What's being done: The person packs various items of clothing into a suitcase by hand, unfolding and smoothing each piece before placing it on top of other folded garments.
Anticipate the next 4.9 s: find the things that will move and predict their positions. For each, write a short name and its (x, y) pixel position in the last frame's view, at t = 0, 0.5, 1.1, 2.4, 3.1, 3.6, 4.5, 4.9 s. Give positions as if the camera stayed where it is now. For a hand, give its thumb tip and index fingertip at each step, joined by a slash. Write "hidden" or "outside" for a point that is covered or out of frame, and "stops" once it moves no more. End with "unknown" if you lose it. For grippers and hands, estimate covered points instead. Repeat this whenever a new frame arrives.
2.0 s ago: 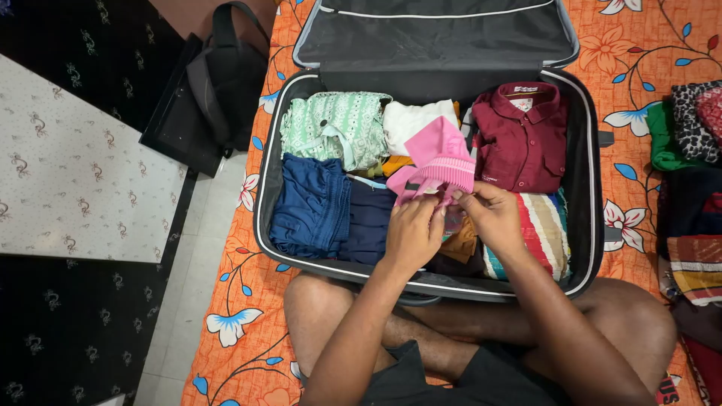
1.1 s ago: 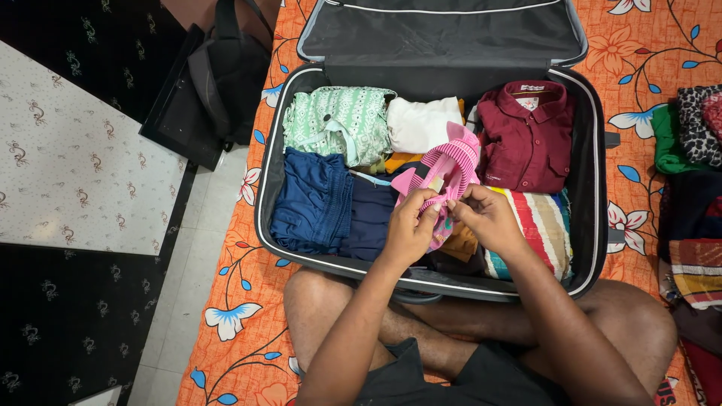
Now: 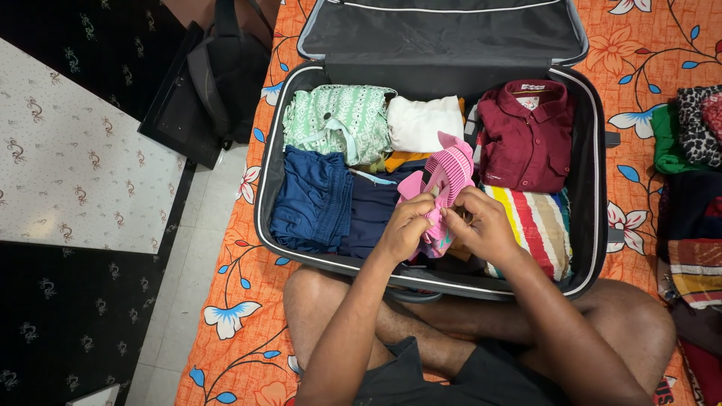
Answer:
pink printed polo shirt: (441, 192) (432, 196) (438, 190) (437, 188) (485, 189) (471, 236) (461, 215) (420, 251)
left hand: (428, 220)/(436, 220) (410, 197)/(410, 194) (429, 210)/(436, 206) (437, 206)/(437, 201) (408, 185)/(398, 176) (450, 221)/(456, 199) (363, 193)/(358, 157) (383, 237)/(422, 217)
right hand: (445, 214)/(454, 211) (506, 182)/(498, 185) (451, 205)/(449, 203) (452, 208)/(448, 207) (557, 183)/(534, 170) (506, 234)/(503, 230) (529, 223)/(551, 222) (495, 255)/(495, 224)

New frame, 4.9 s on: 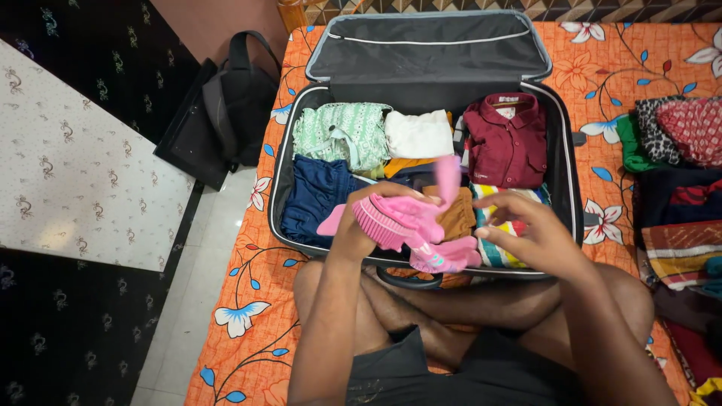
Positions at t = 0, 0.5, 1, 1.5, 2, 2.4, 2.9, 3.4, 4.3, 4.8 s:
pink printed polo shirt: (412, 226) (475, 203) (461, 215) (424, 181) (471, 197) (459, 194) (446, 194) (449, 200) stops
left hand: (380, 211)/(412, 200) (387, 186)/(388, 167) (439, 179)/(442, 173) (331, 148)/(323, 145) (358, 122)/(350, 142) (370, 170)/(359, 162) (408, 214)/(398, 198) (396, 224)/(396, 220) (411, 214)/(404, 215) (412, 202)/(408, 203)
right hand: (478, 238)/(477, 213) (542, 176)/(539, 170) (460, 235)/(463, 196) (587, 155)/(586, 146) (579, 145)/(582, 140) (519, 169)/(524, 160) (457, 209)/(457, 200) (417, 201)/(416, 197) stops

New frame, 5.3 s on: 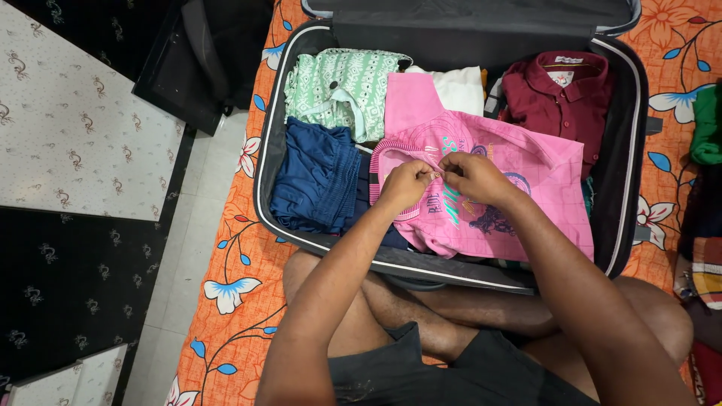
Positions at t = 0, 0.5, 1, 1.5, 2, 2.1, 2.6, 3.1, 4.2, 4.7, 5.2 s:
left hand: (434, 176)/(431, 175) (432, 176)/(430, 174) (430, 177)/(420, 162) (431, 180)/(429, 172) (430, 180)/(431, 171) (431, 179)/(430, 171) (431, 177)/(430, 172) (432, 176)/(430, 170) (420, 195)/(415, 172) (418, 183)/(418, 179) (422, 172)/(417, 173)
right hand: (447, 179)/(444, 170) (440, 181)/(442, 170) (437, 184)/(443, 175) (438, 183)/(442, 175) (442, 183)/(442, 173) (445, 184)/(443, 175) (444, 180)/(441, 174) (444, 176)/(441, 175) (443, 170)/(446, 170) (431, 175)/(435, 170) (436, 173)/(436, 168)

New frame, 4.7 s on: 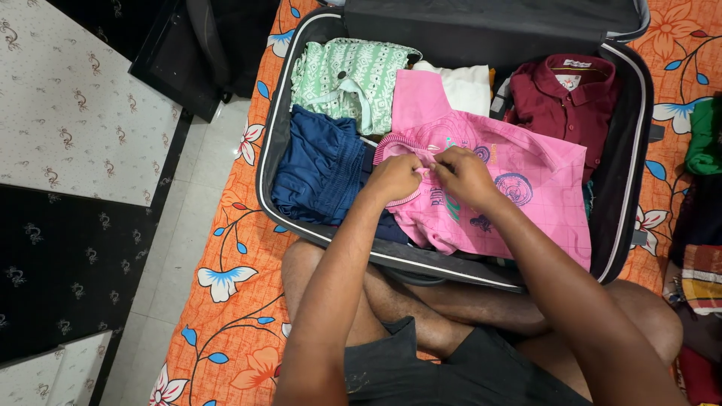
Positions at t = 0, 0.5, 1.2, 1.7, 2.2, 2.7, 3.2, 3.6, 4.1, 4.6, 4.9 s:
left hand: (419, 175)/(419, 171) (423, 164)/(418, 166) (427, 161)/(426, 161) (430, 163)/(426, 161) (429, 164)/(427, 162) (430, 158)/(429, 161) (427, 163)/(432, 152) (429, 165)/(427, 157) (429, 169)/(431, 155) (420, 169)/(424, 164) (407, 155)/(406, 149)
right hand: (432, 168)/(436, 163) (438, 166)/(437, 160) (437, 169)/(435, 160) (438, 168)/(435, 160) (437, 172)/(438, 163) (434, 169)/(440, 160) (434, 169)/(438, 159) (434, 169)/(439, 163) (435, 173)/(445, 166) (463, 155)/(463, 147) (514, 133)/(523, 120)

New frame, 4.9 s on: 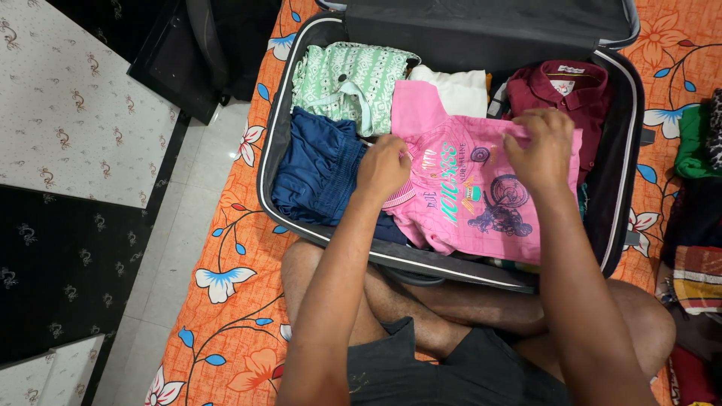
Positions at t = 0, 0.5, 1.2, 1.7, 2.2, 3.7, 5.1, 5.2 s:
pink printed polo shirt: (474, 183) (476, 180) (502, 210) (547, 155) (547, 93) (485, 152) stops
left hand: (404, 157)/(404, 152) (404, 163)/(396, 142) (498, 199)/(512, 158) (393, 89)/(379, 83) (384, 162)/(381, 143) (393, 182)/(373, 177) (428, 216)/(447, 177) (421, 213)/(436, 167)
right hand: (508, 138)/(518, 125) (566, 123)/(572, 120) (613, 175)/(606, 161) outside outside (558, 190)/(561, 183) (483, 235)/(484, 192) (485, 232)/(490, 189)

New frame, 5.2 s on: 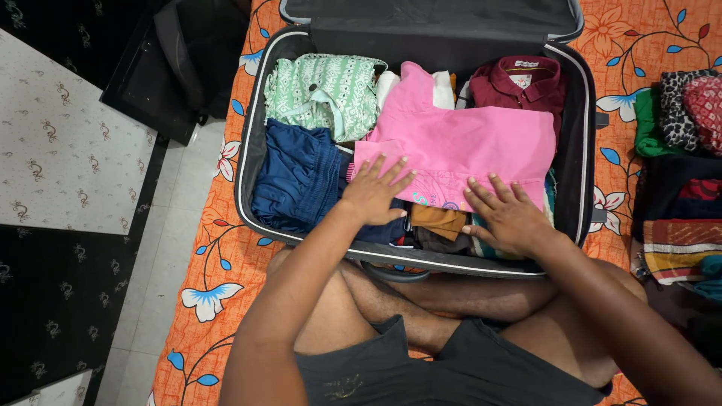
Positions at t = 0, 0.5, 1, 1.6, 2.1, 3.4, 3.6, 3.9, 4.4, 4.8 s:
pink printed polo shirt: (456, 155) (455, 149) (454, 146) (459, 148) (460, 149) (466, 154) (465, 155) (469, 158) (458, 162) (457, 170)
left hand: (403, 216)/(414, 170) (397, 180)/(383, 141) (364, 158)/(361, 135) (382, 145)/(385, 134) (380, 155)/(380, 138) (412, 112)/(405, 104) (413, 121)/(406, 105) (397, 148)/(398, 133) (382, 152)/(385, 142) (377, 153)/(382, 144)
right hand: (466, 230)/(467, 187) (495, 167)/(503, 139) (503, 141)/(513, 120) (506, 144)/(517, 125) (505, 145)/(516, 126) (520, 125)/(541, 100) (522, 126)/(541, 103) (523, 128)/(540, 98) (518, 137)/(512, 106) (533, 140)/(539, 127)

